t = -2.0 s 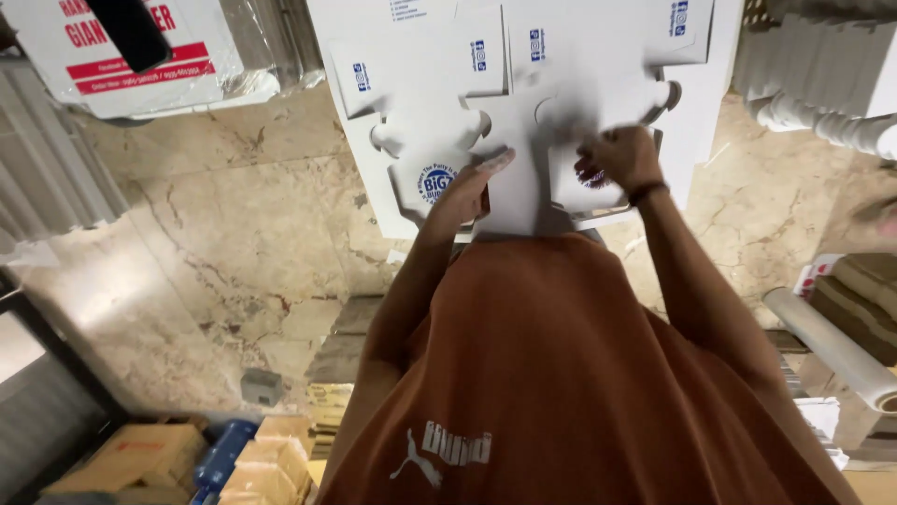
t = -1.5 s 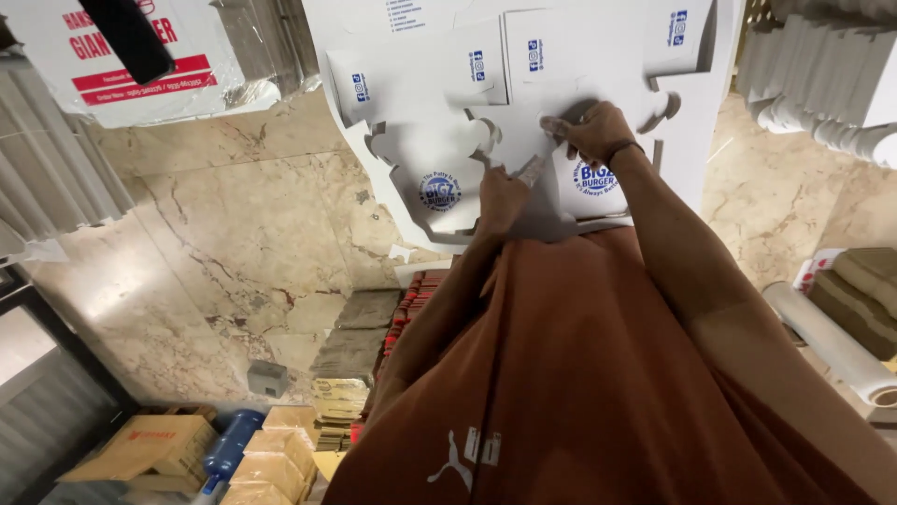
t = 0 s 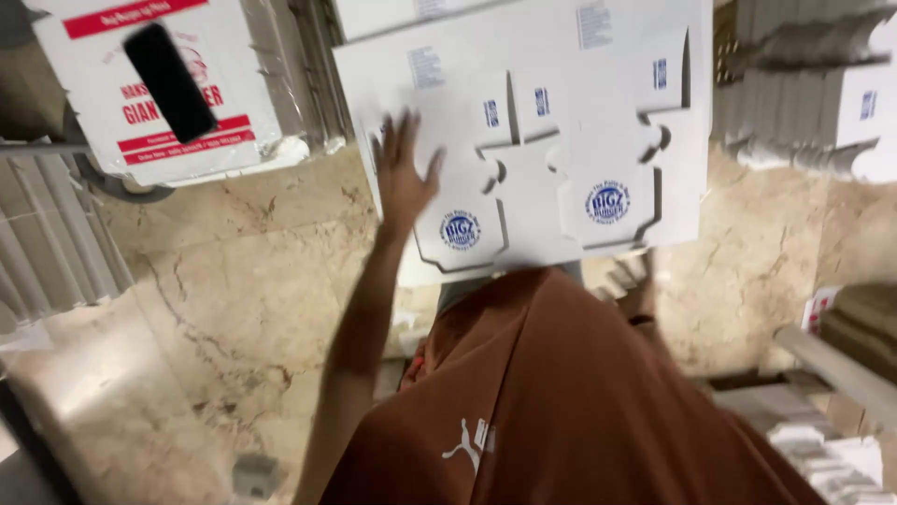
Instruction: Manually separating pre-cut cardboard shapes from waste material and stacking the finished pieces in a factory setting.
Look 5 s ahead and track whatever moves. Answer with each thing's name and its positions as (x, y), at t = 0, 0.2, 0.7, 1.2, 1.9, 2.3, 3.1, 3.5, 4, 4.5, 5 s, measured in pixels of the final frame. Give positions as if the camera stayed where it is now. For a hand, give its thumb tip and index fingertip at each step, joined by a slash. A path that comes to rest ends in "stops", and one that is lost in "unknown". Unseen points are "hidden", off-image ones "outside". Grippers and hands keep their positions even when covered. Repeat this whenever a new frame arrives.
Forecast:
white die-cut cardboard sheets with waste border: (526, 137) (523, 138) (511, 168) (506, 188) (543, 172) (560, 178) (529, 134) (520, 122) (531, 127) (552, 127) (549, 134)
white Bigz Burger box blanks: (442, 140) (436, 142) (433, 218) (463, 270) (613, 212) (633, 208) (614, 140) (606, 132) (609, 139) (628, 142) (623, 152)
white Bigz Burger box blanks: (600, 109) (594, 113) (561, 129) (500, 124) (474, 177) (484, 171) (455, 166) (459, 163) (471, 165) (490, 165) (490, 168)
left hand: (444, 149)/(419, 115) (411, 77)/(380, 27) (362, 182)/(361, 166) (392, 280)/(391, 271) (619, 305)/(622, 303) (448, 223)/(420, 201) (413, 245)/(391, 228) (522, 201)/(487, 175) (674, 168)/(632, 105) (679, 208)/(649, 137) (638, 205)/(656, 138)
right hand: (644, 242)/(647, 247) (569, 238)/(557, 231) (550, 255)/(539, 252) (585, 229)/(583, 213) (747, 259)/(731, 245) (655, 278)/(645, 272) (670, 187)/(675, 187) (682, 197)/(674, 190) (673, 196)/(706, 213) (702, 207)/(684, 222) (693, 223)/(740, 232)

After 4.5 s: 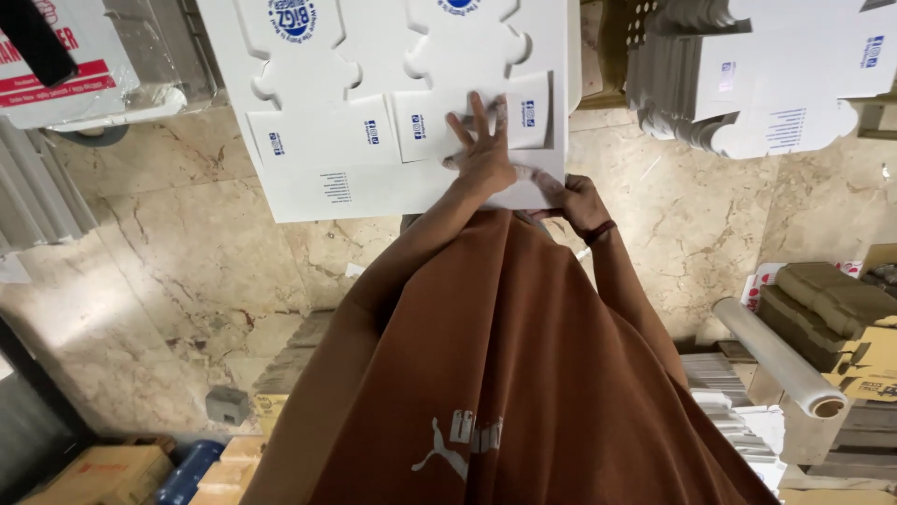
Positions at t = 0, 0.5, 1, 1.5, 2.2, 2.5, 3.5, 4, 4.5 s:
white die-cut cardboard sheets with waste border: (390, 81) (392, 91) (397, 82) (404, 77) (393, 54) (396, 64) (378, 72) (358, 64) (336, 70)
white Bigz Burger box blanks: (472, 101) (474, 111) (482, 82) (474, 85) (469, 53) (472, 75) (490, 76) (483, 70) (522, 74)
white Bigz Burger box blanks: (320, 119) (323, 123) (330, 115) (326, 112) (312, 92) (327, 105) stops
left hand: (528, 173)/(498, 96) (496, 168)/(509, 98) (480, 172)/(484, 91) (440, 148)/(481, 87) (441, 159)/(477, 85) (447, 140)/(484, 96) (516, 144)/(527, 116) (446, 160)/(460, 123) (409, 144)/(425, 114)
right hand: (537, 174)/(531, 188) (540, 189)/(580, 201) (534, 159)/(517, 170) (506, 160)/(513, 164) (447, 157)/(426, 160) (458, 164)/(458, 160) (550, 141)/(527, 156) (501, 132)/(504, 144) (578, 134)/(569, 147)

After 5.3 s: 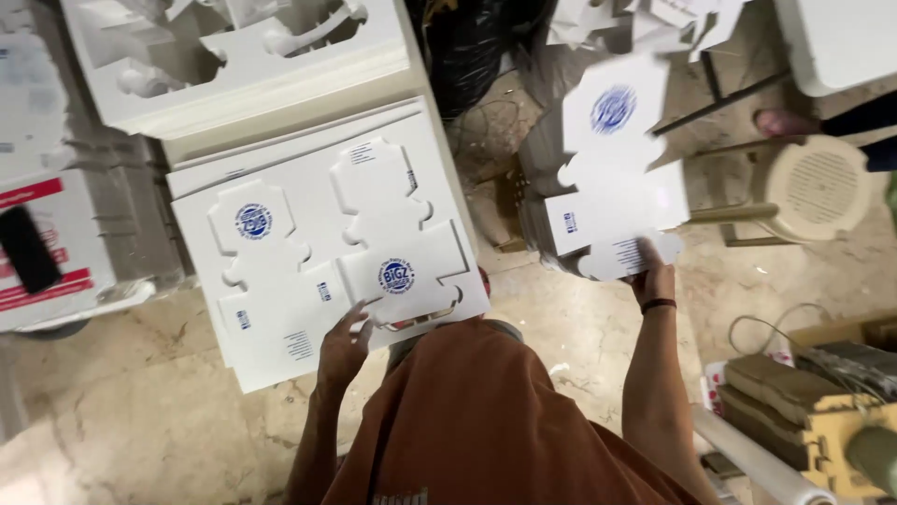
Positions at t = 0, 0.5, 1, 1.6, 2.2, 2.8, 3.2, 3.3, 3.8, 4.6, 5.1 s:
white die-cut cardboard sheets with waste border: (329, 245) (357, 246) (364, 248) (346, 266) (365, 275) (363, 286) (364, 281) (355, 288) (337, 308) (316, 307) (297, 260)
white Bigz Burger box blanks: (614, 182) (557, 220) stops
white Bigz Burger box blanks: (278, 288) (278, 288) (300, 296) (260, 295) (279, 291) (294, 300) (291, 301) (287, 303) (275, 304) (274, 293) (260, 291)
left hand: (373, 327)/(364, 302) (277, 388)/(275, 411) (271, 368)/(267, 365) (302, 335)/(259, 305) (339, 312)/(300, 271) (346, 328)/(305, 286) (310, 334)/(309, 292) (281, 339)/(308, 299) (250, 341)/(297, 315) (251, 322)/(298, 310) (209, 337)/(190, 307)
right hand: (641, 235)/(648, 242) (585, 196)/(586, 162) (405, 316)/(403, 327) (360, 331)/(354, 327) (359, 336)/(367, 336) (355, 337)/(365, 327) (363, 340)/(364, 339) (341, 348)/(337, 356) (273, 366)/(275, 362) (245, 378)/(242, 385) (358, 381)/(371, 379)

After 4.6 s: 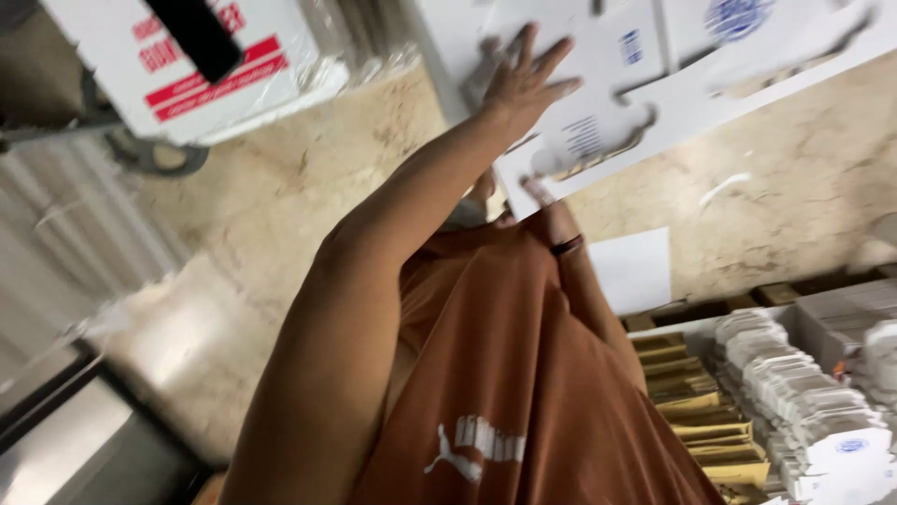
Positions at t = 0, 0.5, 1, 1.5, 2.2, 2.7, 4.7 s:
white die-cut cardboard sheets with waste border: (666, 63) outside outside outside outside outside outside
white Bigz Burger box blanks: (554, 56) (565, 44) (538, 52) (560, 42) (569, 12) stops
left hand: (513, 107)/(579, 85) (482, 127)/(458, 78) (459, 53)/(419, 57) (499, 23)/(450, 36) outside outside outside
right hand: (524, 183)/(513, 192) (661, 182)/(658, 182) outside outside outside outside unknown

